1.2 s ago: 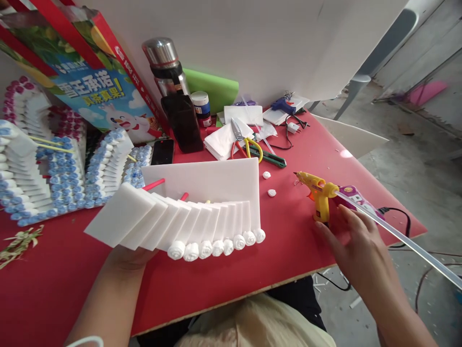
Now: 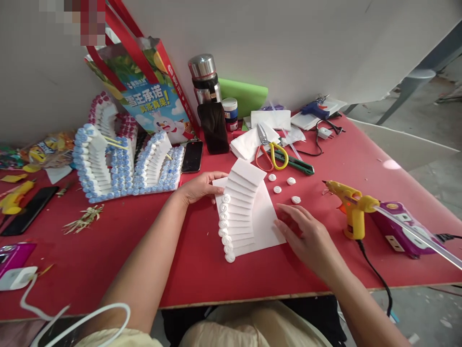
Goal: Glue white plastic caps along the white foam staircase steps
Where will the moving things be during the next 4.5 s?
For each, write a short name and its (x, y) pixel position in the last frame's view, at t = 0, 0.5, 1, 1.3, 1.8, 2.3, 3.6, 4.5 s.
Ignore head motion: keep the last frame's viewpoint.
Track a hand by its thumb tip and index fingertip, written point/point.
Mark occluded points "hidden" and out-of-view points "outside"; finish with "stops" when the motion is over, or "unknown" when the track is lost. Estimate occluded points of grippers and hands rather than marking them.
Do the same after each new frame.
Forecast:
yellow hot glue gun: (354, 204) (354, 204) (354, 204) (354, 204) (354, 204) (354, 204) (349, 196) (268, 194)
white plastic cap: (295, 200) (295, 200) (295, 200) (295, 200) (295, 200) (295, 200) hidden (208, 177)
left hand: (227, 191)/(233, 178) (212, 187)/(215, 178) (211, 189)/(215, 180) (209, 190)/(213, 180) (197, 183)/(201, 175) (193, 182)/(195, 170) (311, 214)/(312, 221) (206, 181)/(205, 173)
right hand: (280, 221)/(279, 208) (275, 220)/(270, 201) (264, 222)/(259, 205) (266, 220)/(261, 202) (296, 215)/(294, 214) (299, 194)/(298, 193) (334, 203)/(342, 215) (257, 199)/(252, 209)

